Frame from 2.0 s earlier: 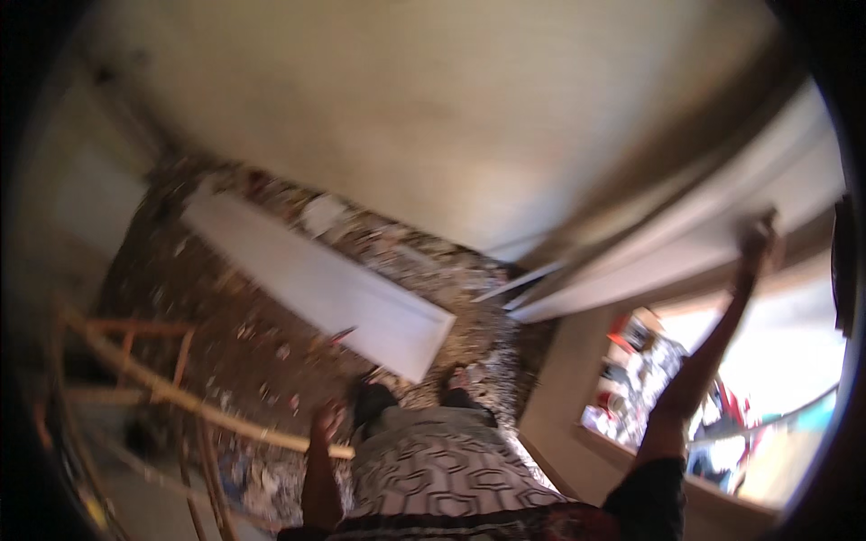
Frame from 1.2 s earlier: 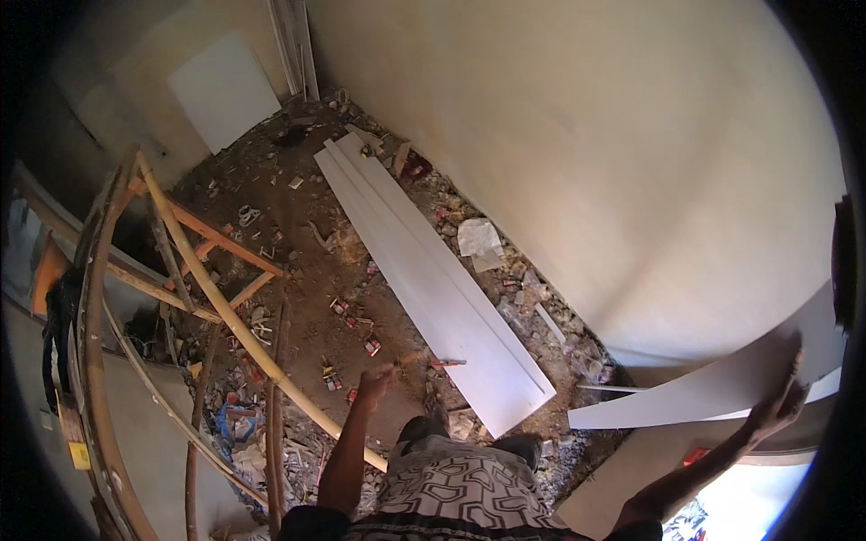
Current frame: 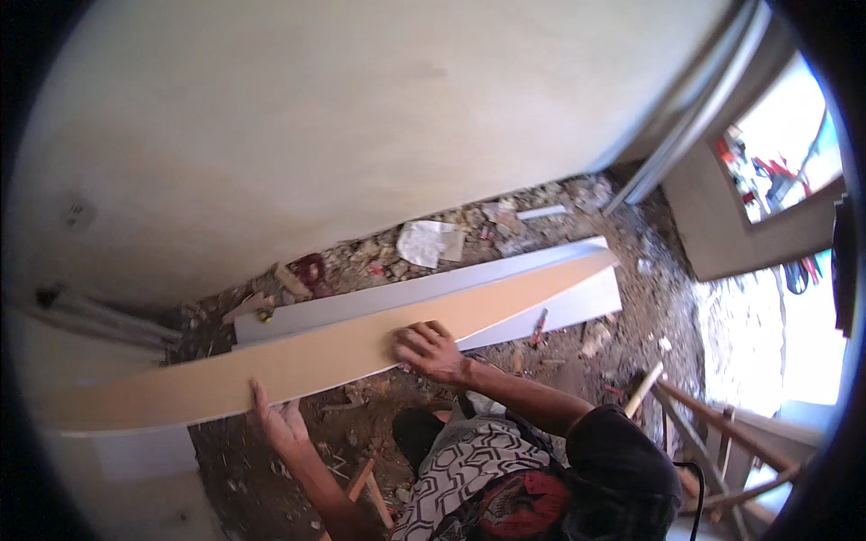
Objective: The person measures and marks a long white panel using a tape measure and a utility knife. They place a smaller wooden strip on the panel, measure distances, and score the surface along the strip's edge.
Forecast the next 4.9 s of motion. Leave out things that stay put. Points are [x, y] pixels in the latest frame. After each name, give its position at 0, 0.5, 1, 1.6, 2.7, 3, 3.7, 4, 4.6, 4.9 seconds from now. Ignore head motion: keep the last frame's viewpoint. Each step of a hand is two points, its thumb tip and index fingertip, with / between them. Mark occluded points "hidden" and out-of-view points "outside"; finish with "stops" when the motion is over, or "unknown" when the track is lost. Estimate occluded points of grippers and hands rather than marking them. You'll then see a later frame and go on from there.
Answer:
tan-backed plasterboard strip: [338, 354] [403, 321] [424, 329] [460, 319] [386, 368] [392, 354] [390, 344] [383, 340] [370, 340] [369, 335]
red utility knife with dark blade: [539, 326] [539, 326] [539, 326] [539, 326] hidden hidden [438, 282] [400, 312] [405, 346] hidden
left hand: [251, 383]/[254, 374] [271, 358]/[280, 348] [277, 363]/[284, 358] [283, 351]/[292, 347] [359, 374]/[351, 368] [362, 363]/[352, 358] [365, 353]/[356, 361] [355, 349]/[341, 362] [341, 348]/[332, 364] [343, 345]/[333, 360]
right hand: [414, 362]/[400, 348] [445, 372]/[467, 366] [453, 360]/[455, 359] [471, 317]/[476, 314] unknown

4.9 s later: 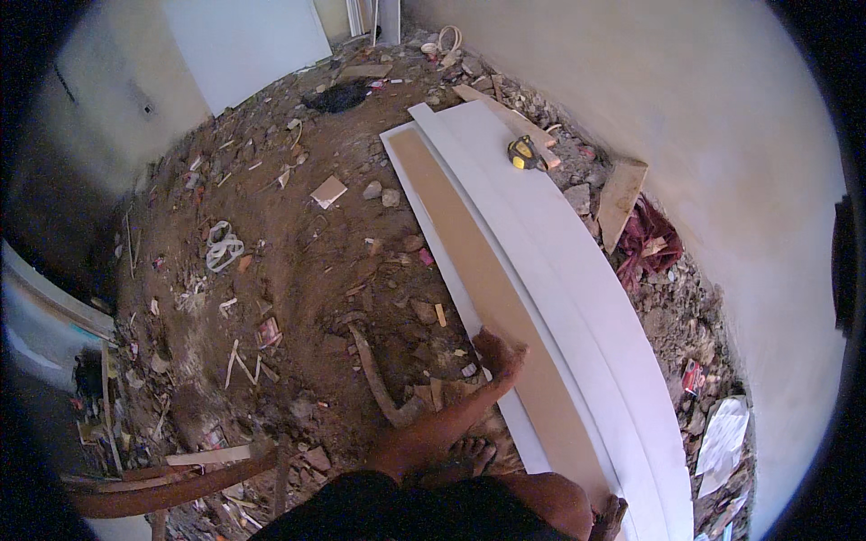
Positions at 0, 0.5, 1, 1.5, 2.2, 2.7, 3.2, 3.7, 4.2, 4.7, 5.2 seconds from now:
tan-backed plasterboard strip: [534, 372] [540, 376] [531, 380] [498, 358] [498, 358] [498, 358] [498, 358] [498, 358] [469, 308] [475, 307] [476, 320]
red utility knife with dark blade: hidden hidden hidden [701, 398] [651, 381] [512, 336] [389, 133] [376, 173] [434, 178] [438, 186] [432, 189]
left hand: [520, 339]/[480, 324] [523, 345]/[487, 329] [504, 348]/[474, 330] [662, 460]/[667, 412] [415, 372]/[415, 370] [251, 280]/[252, 294] [256, 106]/[255, 120] [334, 115]/[346, 116] [393, 153]/[421, 142] [393, 157]/[417, 144] [392, 151]/[412, 147]
right hand: [584, 506]/[612, 489] [589, 508]/[616, 487] [586, 519]/[608, 500] [688, 424]/[688, 417] [655, 431]/[651, 428] [512, 392]/[532, 393] [378, 180]/[387, 190] [371, 211]/[386, 220] [438, 225]/[465, 212] [434, 237]/[468, 218] [429, 236]/[454, 235]

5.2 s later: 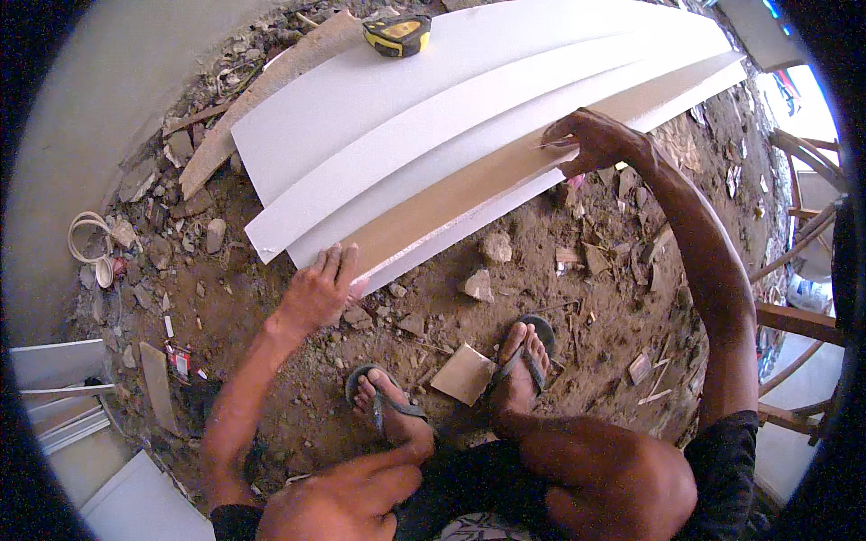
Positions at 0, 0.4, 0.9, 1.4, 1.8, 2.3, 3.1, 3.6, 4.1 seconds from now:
tan-backed plasterboard strip: [521, 162] [517, 149] [521, 139] [518, 141] [510, 139] [510, 141] [507, 147] stops
red utility knife with dark blade: [568, 145] [565, 131] [522, 166] [402, 258] [413, 271] [410, 265] [399, 270] stops
left hand: [360, 284]/[348, 245] [360, 258]/[351, 237] [361, 235]/[359, 225] stops
right hand: [565, 174]/[548, 144] [556, 140]/[549, 129] [505, 189]/[521, 184] [381, 271]/[408, 242] [407, 241]/[398, 243] [397, 212]/[390, 226] [385, 216]/[384, 236] stops

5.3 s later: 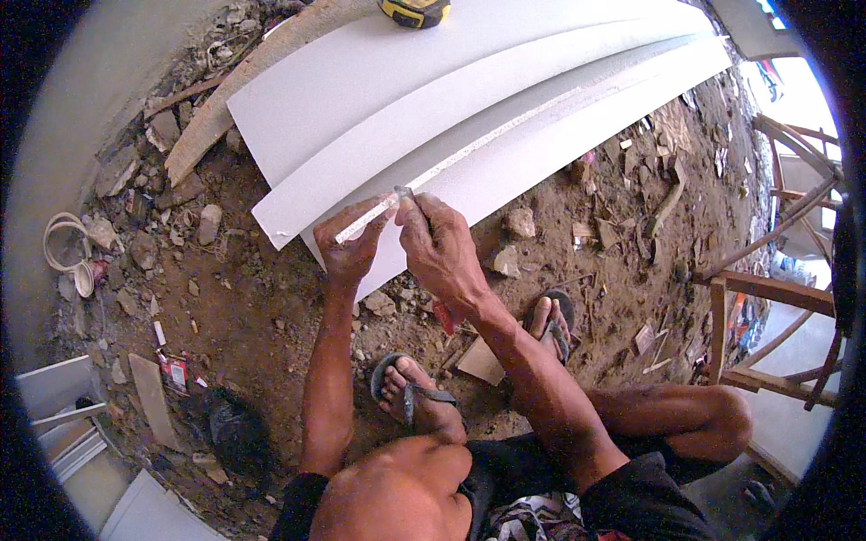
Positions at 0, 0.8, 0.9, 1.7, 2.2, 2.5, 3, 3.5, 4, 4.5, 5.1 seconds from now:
tan-backed plasterboard strip: [509, 127] [509, 128] [503, 124] [504, 125] [502, 126] [496, 130] [504, 126] [515, 123] [507, 123] [532, 112] [553, 118]
red utility knife with dark blade: [426, 258] [414, 273] [433, 254] [434, 255] [432, 250] [407, 271] [415, 270] [437, 245] [425, 258] [409, 283] [560, 165]
left hand: [383, 210]/[380, 200] [388, 212]/[385, 201] [381, 212]/[376, 200] [386, 211]/[382, 201] [385, 211]/[383, 200] [381, 213]/[381, 199] [385, 215]/[379, 201] [384, 214]/[379, 201] [380, 214]/[377, 201] [375, 219]/[370, 207] [377, 228]/[381, 209]
right hand: [412, 198]/[413, 216] [396, 223]/[394, 238] [421, 198]/[413, 217] [419, 192]/[415, 209] [413, 197]/[408, 214] [395, 207]/[392, 218] [393, 210]/[388, 221] [415, 193]/[412, 209] [414, 194]/[409, 208] [381, 225]/[376, 220] [557, 104]/[559, 125]

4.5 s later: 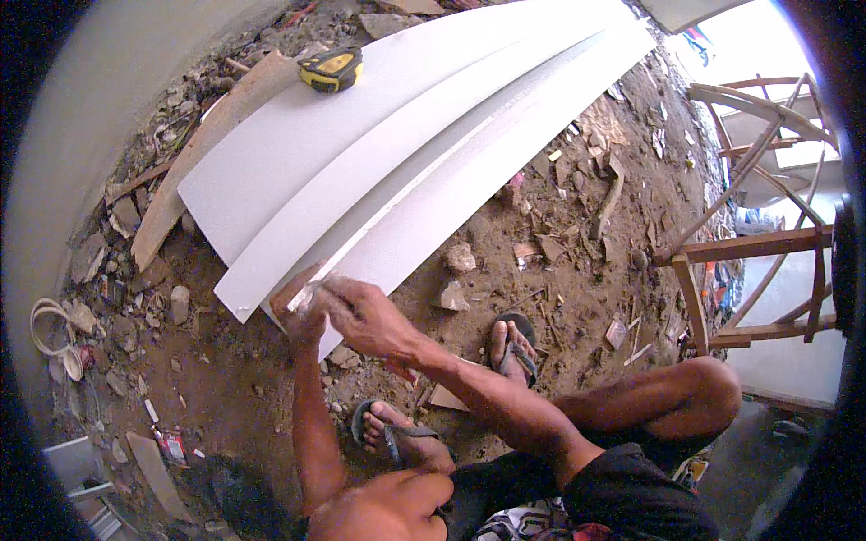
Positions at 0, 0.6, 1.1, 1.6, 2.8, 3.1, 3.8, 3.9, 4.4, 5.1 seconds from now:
tan-backed plasterboard strip: [447, 157] [470, 156] [474, 161] [472, 159] [435, 184] stops
narrow white plasterboard strip: [395, 139] [395, 139] [395, 139] [395, 139] [392, 117] [387, 115] [364, 113] stops
red utility knife with dark blade: [363, 335] [488, 196] [473, 220] [490, 224] hidden hidden [422, 185] [441, 136] [460, 117] [391, 122]
orange utility knife with silver tip: hidden hidden hidden hidden [430, 108] [430, 108] [430, 108] [430, 108] [445, 101] [379, 113]
yellow and black tape measure: [332, 69] [332, 69] [332, 69] [332, 69] [322, 73] [322, 66] [310, 256] [330, 275] [326, 371] [361, 424]
left hand: [326, 281]/[321, 270] [327, 290]/[328, 272] [347, 358]/[325, 295] [336, 336]/[299, 286] [255, 251]/[210, 211] [255, 243]/[203, 214] [250, 245]/[289, 210] [262, 268]/[296, 239] [281, 372]/[294, 344] [344, 422]/[354, 405]
right hand: [328, 288]/[325, 284] [475, 140]/[482, 158] [474, 180]/[476, 181] [474, 192]/[476, 199] [324, 94]/[329, 41] [324, 87]/[324, 54] [325, 217]/[346, 176] [383, 156]/[376, 129] [421, 134]/[420, 125] [334, 167]/[325, 161]

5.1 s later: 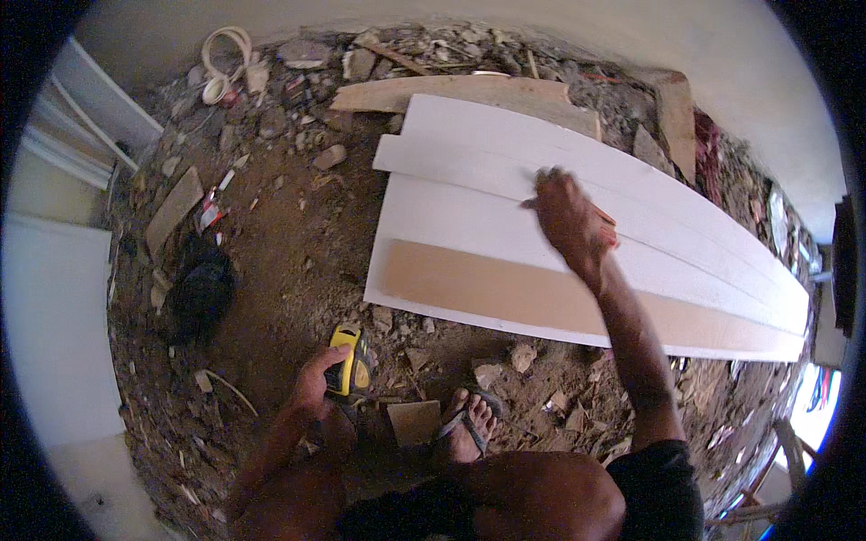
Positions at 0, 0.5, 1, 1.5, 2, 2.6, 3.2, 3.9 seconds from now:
red utility knife with dark blade: [595, 227] [440, 332] [466, 235] [451, 226] [477, 221] hidden hidden [495, 163]
yellow and black tape measure: [348, 362] [398, 368] [383, 358] [394, 361] [401, 362] [420, 313] [492, 231] [453, 201]
left hand: [340, 349]/[359, 348] [410, 370]/[397, 337] [399, 333]/[401, 322] [417, 317]/[421, 333] [419, 313]/[429, 326] [385, 280]/[395, 280] [401, 300]/[391, 296] [412, 294]/[410, 288]
right hand: [533, 211]/[532, 200] [411, 350]/[417, 334] [436, 239]/[451, 241] [433, 241]/[451, 234] [434, 237]/[451, 232] [413, 350]/[429, 290] [515, 259]/[485, 206] [488, 210]/[460, 186]

